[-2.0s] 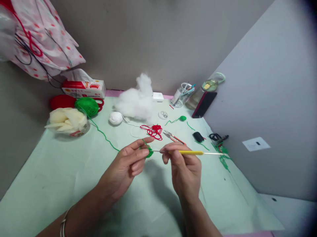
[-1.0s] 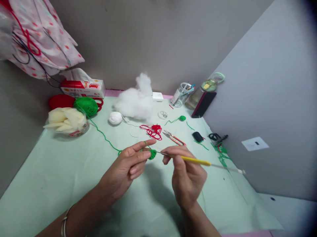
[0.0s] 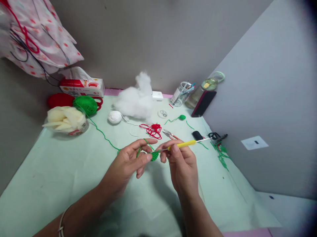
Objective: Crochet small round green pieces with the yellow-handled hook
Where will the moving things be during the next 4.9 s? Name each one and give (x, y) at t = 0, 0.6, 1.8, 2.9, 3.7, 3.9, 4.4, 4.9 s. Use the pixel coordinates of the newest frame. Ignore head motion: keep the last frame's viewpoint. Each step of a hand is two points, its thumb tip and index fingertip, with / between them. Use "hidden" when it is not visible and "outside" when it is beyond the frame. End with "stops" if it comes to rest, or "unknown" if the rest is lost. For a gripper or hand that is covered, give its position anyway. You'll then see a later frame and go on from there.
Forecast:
yellow-handled crochet hook: (183, 144) (192, 164) (188, 153) (186, 151) (184, 149) (186, 147) (162, 184) (180, 167)
right hand: (173, 143)/(164, 148) (171, 154)/(161, 149) (171, 149)/(163, 149) (170, 150)/(160, 150) (172, 148)/(163, 148) (176, 147)/(167, 149) (156, 163)/(146, 155) (158, 156)/(151, 151)

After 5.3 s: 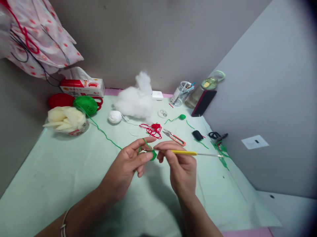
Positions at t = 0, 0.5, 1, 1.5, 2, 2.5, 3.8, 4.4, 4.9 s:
yellow-handled crochet hook: (182, 153) (188, 150) (188, 152) (192, 156) (186, 145) (188, 151) (181, 152) (163, 180) (182, 158)
small green crochet piece with working yarn: (154, 155) (152, 154) (153, 155) (149, 151) (154, 154) (151, 153) (154, 155) (149, 156) (155, 155)
right hand: (168, 148)/(160, 148) (173, 149)/(162, 150) (173, 149)/(164, 149) (171, 151)/(164, 148) (176, 143)/(167, 146) (173, 150)/(163, 150) (166, 148)/(158, 148) (155, 161)/(146, 154) (160, 153)/(154, 149)

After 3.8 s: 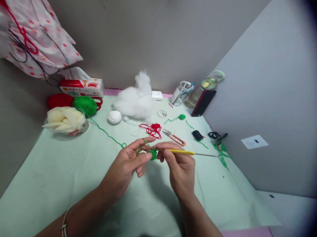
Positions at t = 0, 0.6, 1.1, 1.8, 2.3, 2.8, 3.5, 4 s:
yellow-handled crochet hook: (180, 152) (162, 180) (181, 158) (184, 145) (164, 181) (172, 173) (185, 144) (190, 163)
right hand: (165, 148)/(158, 148) (155, 161)/(146, 155) (160, 153)/(153, 150) (173, 144)/(164, 147) (156, 160)/(148, 154) (156, 157)/(149, 151) (174, 144)/(165, 147) (169, 154)/(161, 150)

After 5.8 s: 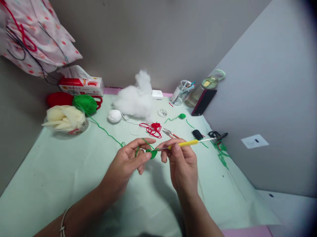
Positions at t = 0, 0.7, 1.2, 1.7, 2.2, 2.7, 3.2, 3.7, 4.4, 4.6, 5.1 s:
yellow-handled crochet hook: (185, 144) (195, 153) (183, 148) (190, 154) (181, 153) (188, 150) (186, 142) (178, 179) (190, 150) (185, 153) (191, 152)
left hand: (153, 151)/(155, 141) (152, 147)/(152, 136) (156, 152)/(154, 134) (154, 152)/(150, 132) (156, 152)/(156, 138) (152, 148)/(154, 138) (154, 151)/(156, 140) (153, 154)/(151, 139) (152, 148)/(152, 136) (155, 150)/(156, 138) (151, 147)/(153, 138)
right hand: (175, 142)/(166, 146) (177, 149)/(169, 149) (169, 145)/(161, 145) (171, 151)/(161, 149) (166, 149)/(158, 149) (173, 147)/(166, 147) (176, 142)/(166, 146) (159, 163)/(150, 158) (177, 148)/(168, 148) (168, 147)/(160, 147) (173, 148)/(167, 146)

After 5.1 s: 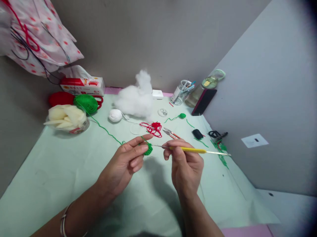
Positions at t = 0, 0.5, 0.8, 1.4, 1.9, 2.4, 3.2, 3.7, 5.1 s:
yellow-handled crochet hook: (191, 150) (186, 141) (187, 154) (173, 183) (184, 152) (184, 141) (181, 154) (185, 147) (191, 166)
small green crochet piece with working yarn: (149, 149) (153, 153) (150, 151) (149, 153) (153, 155) (151, 157) (152, 153) (155, 155) (151, 151)
left hand: (152, 145)/(153, 136) (153, 148)/(155, 139) (152, 149)/(153, 138) (156, 152)/(152, 135) (156, 150)/(156, 136) (159, 156)/(160, 138) (155, 149)/(151, 131) (156, 150)/(158, 137) (153, 150)/(152, 134)
right hand: (173, 146)/(167, 144) (175, 140)/(167, 144) (170, 150)/(161, 148) (154, 163)/(149, 156) (169, 148)/(161, 149) (178, 141)/(170, 146) (165, 150)/(158, 148) (169, 144)/(162, 144) (170, 159)/(161, 154)

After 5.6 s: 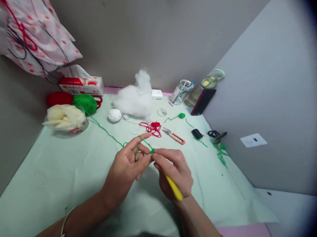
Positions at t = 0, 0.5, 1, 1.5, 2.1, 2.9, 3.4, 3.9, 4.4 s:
yellow-handled crochet hook: (174, 187) (185, 154) (180, 152) (187, 146) (183, 151) (182, 142) (186, 156) (183, 149) (190, 153)
left hand: (156, 152)/(151, 134) (155, 149)/(156, 137) (155, 150)/(157, 139) (152, 149)/(154, 138) (155, 150)/(156, 136) (153, 148)/(157, 139) (152, 150)/(152, 138) (155, 150)/(156, 137) (151, 144)/(153, 136)
right hand: (156, 161)/(149, 155) (165, 149)/(157, 148) (166, 147)/(159, 146) (174, 145)/(166, 146) (169, 147)/(160, 148) (173, 141)/(164, 143) (168, 152)/(159, 149) (171, 146)/(161, 146) (170, 148)/(164, 146)

